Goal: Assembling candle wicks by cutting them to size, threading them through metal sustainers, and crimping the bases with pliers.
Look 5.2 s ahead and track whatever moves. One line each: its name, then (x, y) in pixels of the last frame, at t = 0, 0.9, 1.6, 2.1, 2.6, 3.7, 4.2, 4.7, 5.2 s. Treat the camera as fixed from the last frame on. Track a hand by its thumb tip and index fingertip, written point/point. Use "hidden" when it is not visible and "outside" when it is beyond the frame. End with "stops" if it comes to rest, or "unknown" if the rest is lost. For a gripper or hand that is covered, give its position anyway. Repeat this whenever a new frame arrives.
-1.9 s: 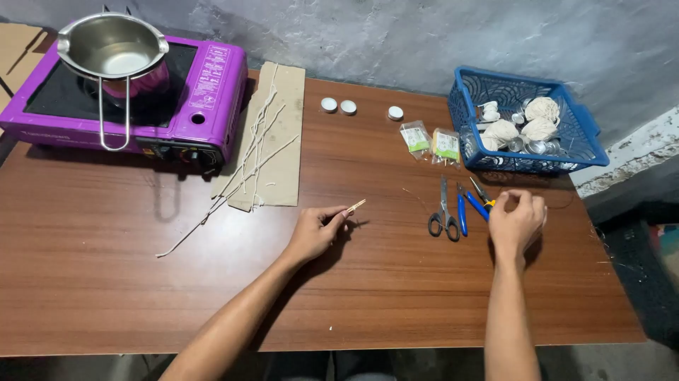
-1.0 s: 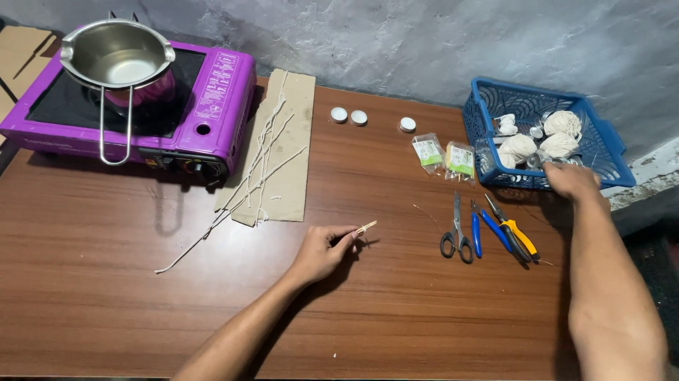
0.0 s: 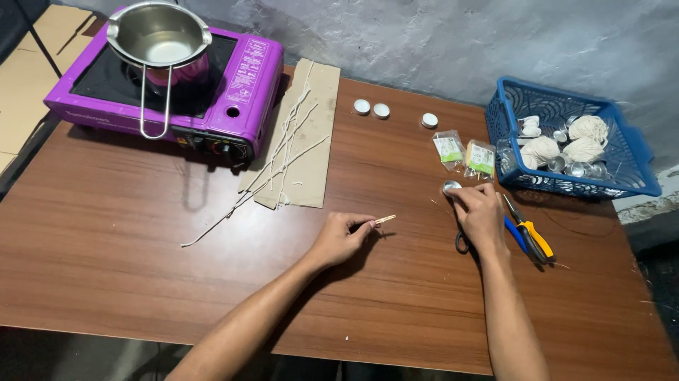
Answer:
wooden stick wick holder: (384, 219) (390, 228) (390, 228) (391, 230) (392, 232) (447, 177) (441, 181) (437, 181) (446, 190)
empty metal tealight cup: (451, 188) (451, 188) (436, 186) stops
right hand: (454, 196)/(449, 193) (439, 203)/(442, 190) (418, 215)/(415, 205) (396, 232)/(393, 227) (396, 233)/(392, 230) (458, 189)/(459, 187) (448, 193)/(450, 189) (447, 193)/(449, 188) (449, 201)/(454, 198)

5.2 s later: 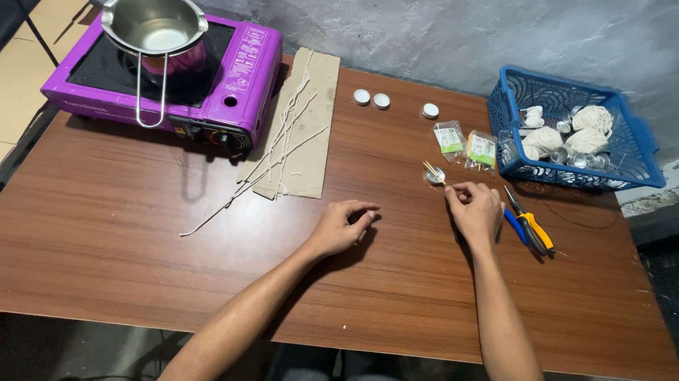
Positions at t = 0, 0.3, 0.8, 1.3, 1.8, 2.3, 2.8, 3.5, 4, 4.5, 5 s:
empty metal tealight cup: (436, 176) (436, 176) (436, 176) (436, 176) (436, 176) (436, 176) (436, 176) (436, 176) (436, 176) (456, 191) (437, 185)
thin copper wire: hidden (449, 203) (498, 215) (501, 207) (504, 199) (500, 197) (498, 176) (385, 241) hidden hidden hidden
left hand: (373, 213)/(379, 206) (374, 218)/(381, 211) (370, 217)/(378, 210) (370, 216)/(379, 211) (370, 217)/(379, 210) (371, 218)/(380, 211) (368, 215)/(378, 208) (366, 222)/(372, 217) (359, 230)/(362, 222) (365, 242)/(361, 237) (368, 244)/(364, 237)
right hand: (448, 191)/(453, 189) (449, 206)/(451, 204) (504, 215)/(508, 217) (504, 210)/(507, 207) (505, 203)/(509, 198) (501, 199)/(503, 196) (499, 180)/(499, 175) (386, 242)/(391, 240) (473, 185)/(483, 178) (452, 202)/(467, 193) (434, 196)/(449, 186)

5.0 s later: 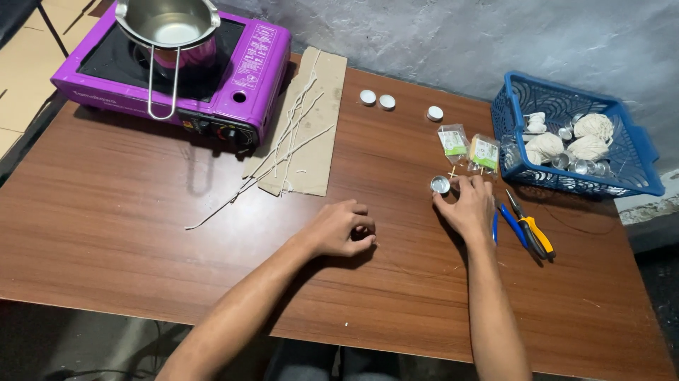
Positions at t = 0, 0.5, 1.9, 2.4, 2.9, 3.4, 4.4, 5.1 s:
right hand: (437, 196)/(452, 186) (454, 184)/(461, 184) (464, 189)/(467, 190) (462, 193)/(461, 194) (454, 196)/(453, 196) (444, 192)/(460, 186) (456, 190)/(466, 186) (458, 189)/(464, 187)

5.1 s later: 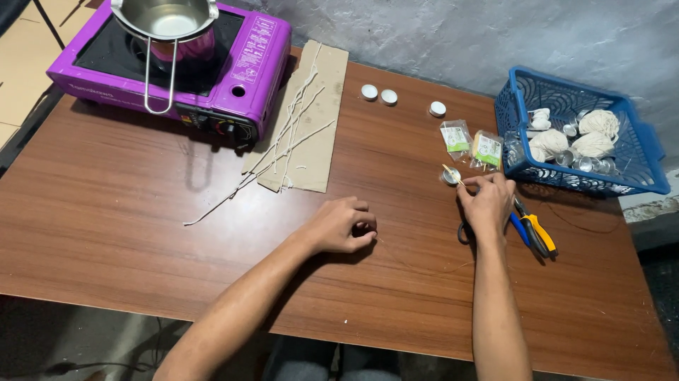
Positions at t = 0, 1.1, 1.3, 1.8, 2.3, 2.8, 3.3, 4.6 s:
black-handled scissors: (465, 229) (465, 229) (465, 229) (465, 229) (465, 229) (465, 229) (465, 229) (481, 223)
long waxed wick string: (259, 171) (259, 171) (259, 171) (259, 171) (259, 171) (259, 171) (259, 171) (248, 182)
thin copper wire: (422, 270) (454, 260) (459, 264) (406, 235) (394, 246) (397, 227) (393, 225) hidden
left hand: (372, 237)/(367, 231) (380, 229)/(375, 227) (377, 224)/(372, 222) (368, 230)/(362, 224) (373, 249)/(364, 239) (377, 253)/(370, 241) (373, 259)/(366, 255) (295, 150)/(290, 142)
right hand: (461, 186)/(466, 185) (391, 229)/(388, 224) (399, 229)/(398, 229) (398, 237)/(398, 238) (397, 246)/(400, 237) (405, 217)/(407, 222) (405, 203)/(407, 208) (473, 227)/(487, 241)

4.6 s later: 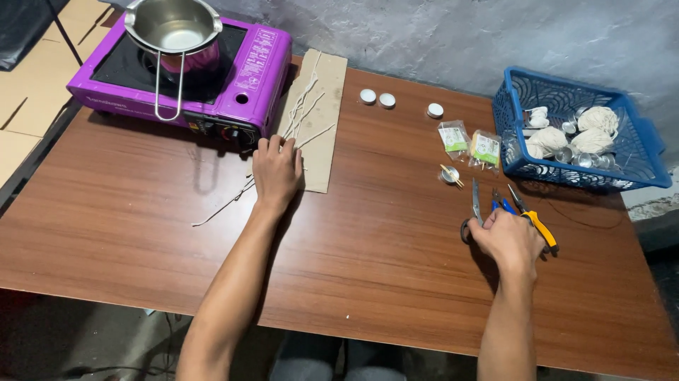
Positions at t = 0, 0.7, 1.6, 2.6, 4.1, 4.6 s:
black-handled scissors: (476, 214) (477, 218) (538, 201) (416, 209) (436, 194) (489, 199)
long waxed wick string: (255, 183) (267, 181) (307, 180) (323, 191) (302, 184) (268, 183)
left hand: (299, 152)/(294, 144) (299, 147)/(300, 145) (337, 165)/(334, 165) (357, 188)/(357, 188) (337, 178)/(337, 172) (293, 154)/(294, 146)
right hand: (474, 222)/(488, 236) (482, 235)/(491, 241) (547, 215)/(548, 210) (402, 222)/(413, 234) (423, 211)/(430, 212) (487, 216)/(500, 214)

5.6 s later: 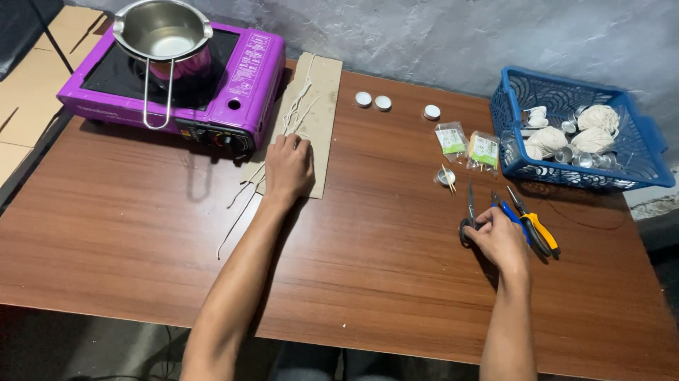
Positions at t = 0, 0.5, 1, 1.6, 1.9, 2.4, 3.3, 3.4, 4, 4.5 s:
long waxed wick string: (255, 193) (272, 191) stops
short wick piece: hidden hidden (332, 149) (379, 186) stops
thin copper wire: hidden hidden hidden hidden (403, 233) (397, 249) (387, 278) (386, 278) (386, 281) hidden
left hand: (307, 152)/(308, 148) (300, 138)/(302, 136) (323, 145)/(322, 147) (367, 193)/(378, 177) (383, 231)/(400, 218) (355, 235)/(360, 239) (305, 259)/(314, 258) (303, 261)/(307, 265) (313, 260)/(317, 255) (328, 255)/(331, 242)
right hand: (467, 230)/(478, 226) (465, 231)/(476, 226) (466, 229)/(478, 224) (421, 229)/(423, 221) (403, 234)/(404, 231) (441, 254)/(455, 228) (453, 273)/(472, 290) (454, 273)/(466, 288) (452, 277)/(467, 272) (466, 269)/(484, 253)

